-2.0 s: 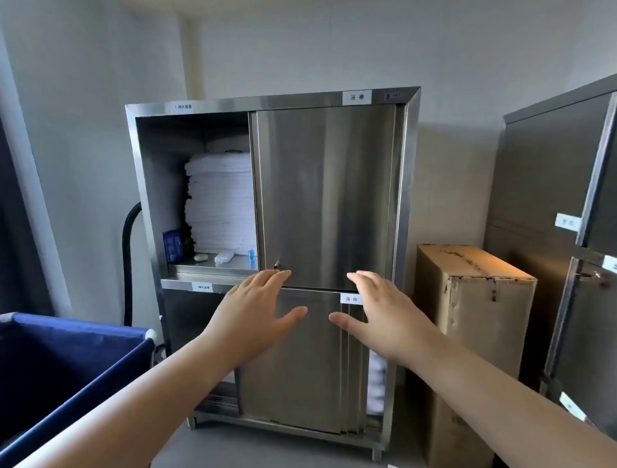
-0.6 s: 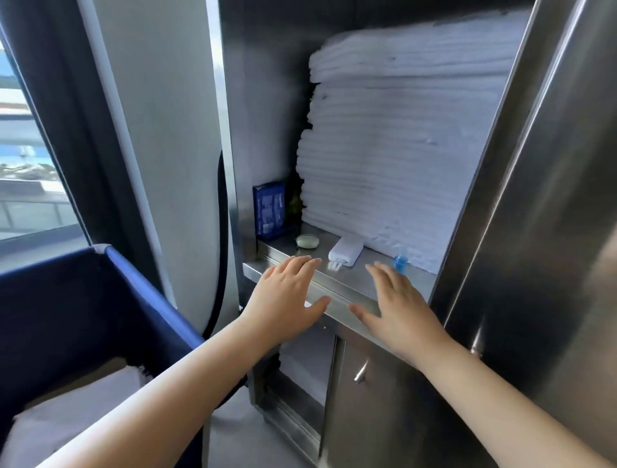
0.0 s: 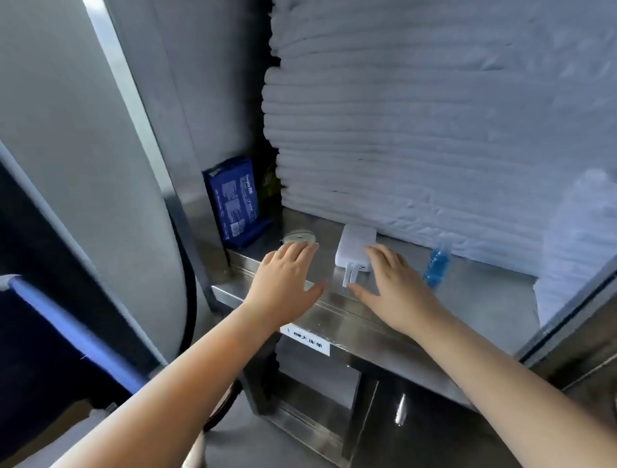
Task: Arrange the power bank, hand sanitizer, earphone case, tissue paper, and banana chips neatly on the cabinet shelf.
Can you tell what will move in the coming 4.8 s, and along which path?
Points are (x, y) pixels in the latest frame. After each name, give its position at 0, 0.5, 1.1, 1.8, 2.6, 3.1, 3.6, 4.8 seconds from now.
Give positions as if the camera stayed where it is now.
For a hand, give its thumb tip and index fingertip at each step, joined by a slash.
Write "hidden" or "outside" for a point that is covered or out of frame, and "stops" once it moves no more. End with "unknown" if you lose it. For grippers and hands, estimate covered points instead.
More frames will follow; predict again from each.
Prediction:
white power bank: (356, 247) (356, 247) (356, 247) (368, 257) (372, 242) stops
left hand: (326, 275)/(314, 238) (315, 254)/(312, 231) (321, 259)/(325, 240) (349, 285)/(365, 260) (356, 255)/(364, 234) (351, 249)/(361, 232) (360, 261)/(361, 210) (363, 266)/(366, 201)
right hand: (347, 282)/(364, 244) (338, 266)/(344, 247) (364, 278)/(358, 262) (364, 304)/(363, 283) (375, 244)/(390, 216) (373, 246)/(382, 235) (367, 262)/(385, 210) (369, 271)/(386, 206)

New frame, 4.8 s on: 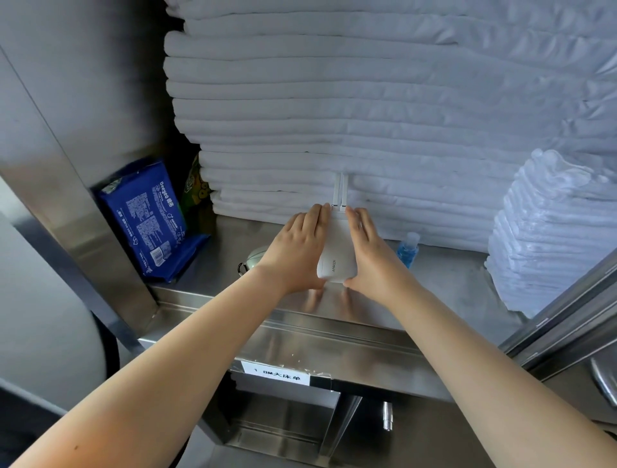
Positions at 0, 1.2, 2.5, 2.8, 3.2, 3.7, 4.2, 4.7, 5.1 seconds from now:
white power bank: (336, 247) (338, 276) (352, 275) stops
small blue hand sanitizer bottle: (408, 251) (408, 251) (408, 251) (411, 248) (401, 251) (402, 252) (400, 245) (381, 235) (370, 228)
left hand: (331, 276)/(324, 201) (321, 305)/(330, 234) (349, 307)/(339, 241) stops
right hand: (337, 279)/(347, 205) (348, 305)/(344, 246) (415, 266)/(432, 240) (407, 270)/(408, 247) (385, 272)/(403, 261) (397, 269)/(408, 251) (397, 261)/(416, 238) (381, 251)/(387, 243) (366, 243)/(376, 234)

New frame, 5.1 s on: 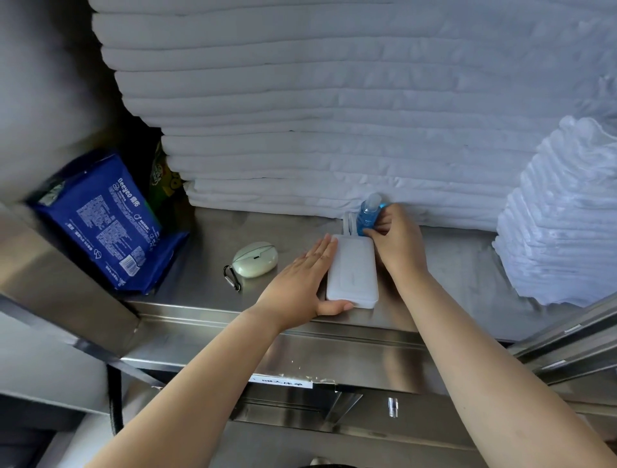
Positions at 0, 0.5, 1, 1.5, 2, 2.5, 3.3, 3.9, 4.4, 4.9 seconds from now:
pale green earphone case: (255, 260) (255, 260) (260, 257) (307, 245) (286, 259) (284, 253) (315, 224) stops
blue Deeyeo tissue pack: (104, 223) (104, 223) (104, 223) (104, 223) (104, 223) (104, 223) (104, 223) (104, 223) (118, 209) (155, 205)
left hand: (351, 302)/(334, 235) (349, 303)/(334, 236) (272, 264)/(258, 230) (313, 257)/(316, 223) (291, 274)/(280, 250) (278, 272)/(265, 254) (302, 234)/(305, 214) (172, 238)/(167, 203) (123, 206)/(87, 155) (140, 230)/(144, 185)
right hand: (364, 229)/(375, 219) (370, 231)/(373, 222) (363, 264)/(354, 255) (361, 262)/(353, 256) (361, 263)/(353, 256) (364, 261)/(353, 255) (362, 263)/(352, 256) (313, 256)/(304, 247) (225, 246)/(216, 238) (240, 245)/(232, 233)

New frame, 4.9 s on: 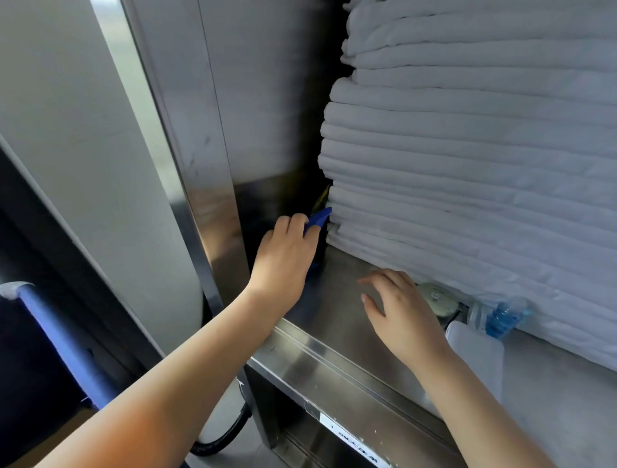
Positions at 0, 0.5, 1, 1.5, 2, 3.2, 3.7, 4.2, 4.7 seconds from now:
blue Deeyeo tissue pack: (307, 236) (316, 292) (315, 294) (320, 294) (344, 308) (344, 306) (345, 303) (347, 303) (353, 309)
left hand: (296, 255)/(311, 222) (344, 326)/(357, 302) (345, 333)/(357, 323) (335, 338)/(338, 328) (328, 316)/(315, 296) (348, 329)/(340, 279) (348, 323)/(341, 279) (345, 323)/(339, 278) (348, 330)/(341, 279)
right hand: (366, 296)/(361, 283) (368, 321)/(365, 307) (365, 312)/(341, 283) (354, 303)/(339, 286) (361, 335)/(339, 326) (360, 341)/(369, 293) (376, 335)/(367, 289) (391, 333)/(368, 312) (398, 345)/(365, 302)

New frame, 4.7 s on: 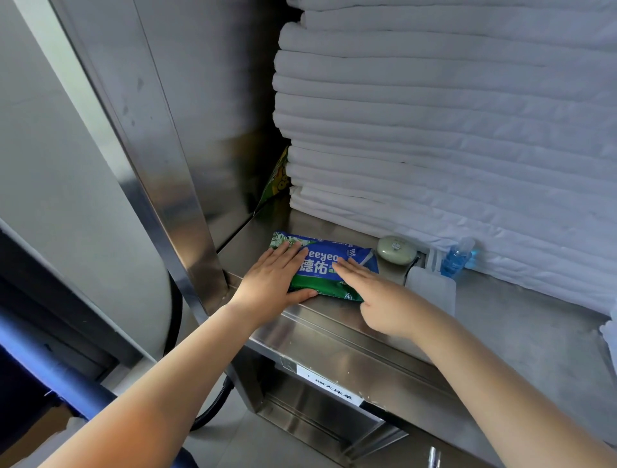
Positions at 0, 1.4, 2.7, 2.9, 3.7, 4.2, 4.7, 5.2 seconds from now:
blue Deeyeo tissue pack: (321, 266) (313, 260) (310, 254) (311, 248) (315, 257) stops
green banana chips bag: (276, 178) (276, 178) (276, 178) (276, 178) (280, 162) (280, 172) (310, 198) (312, 219)
left hand: (317, 286)/(308, 239) (272, 271)/(284, 231) (305, 257)/(308, 231) (304, 245)/(309, 226) (284, 196)/(277, 165) (272, 231)/(271, 177) (279, 197)/(285, 152) (265, 197)/(277, 158)
right hand: (364, 294)/(331, 259) (320, 264)/(322, 243) (316, 269)/(330, 239) (313, 261)/(330, 234) (315, 267)/(329, 240) (305, 273)/(316, 244) (315, 254)/(335, 210) (336, 256)/(344, 219)

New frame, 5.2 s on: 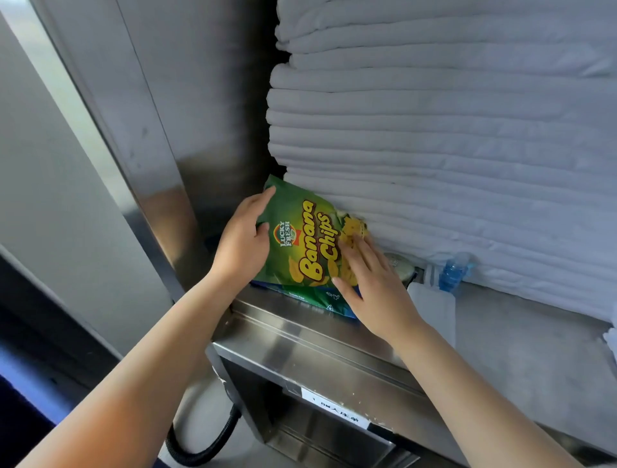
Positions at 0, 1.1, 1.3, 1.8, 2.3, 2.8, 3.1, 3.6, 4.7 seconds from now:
pale green earphone case: (400, 268) (400, 268) (400, 268) (400, 268) (400, 268) (400, 268) (400, 268) (393, 266) (362, 257)
blue Deeyeo tissue pack: (313, 294) (313, 294) (313, 294) (330, 291) (343, 288) (333, 291) (329, 292) (322, 294) (322, 294)
green banana chips bag: (308, 241) (321, 275) (317, 275) (307, 265) (300, 262) (285, 254) stops
left hand: (263, 223)/(273, 186) (335, 279)/(333, 247) (336, 304)/(331, 262) (307, 297)/(312, 254) (300, 288)/(307, 250) (298, 285)/(306, 249) (296, 285)/(307, 249) (317, 278)/(313, 247) (314, 269)/(316, 243)
right hand: (334, 276)/(340, 239) (338, 289)/(343, 258) (333, 293)/(341, 256) (328, 302)/(328, 257) (339, 303)/(352, 257) (321, 294)/(327, 253) (322, 297)/(324, 264) (379, 283)/(391, 258) (400, 307)/(410, 279)

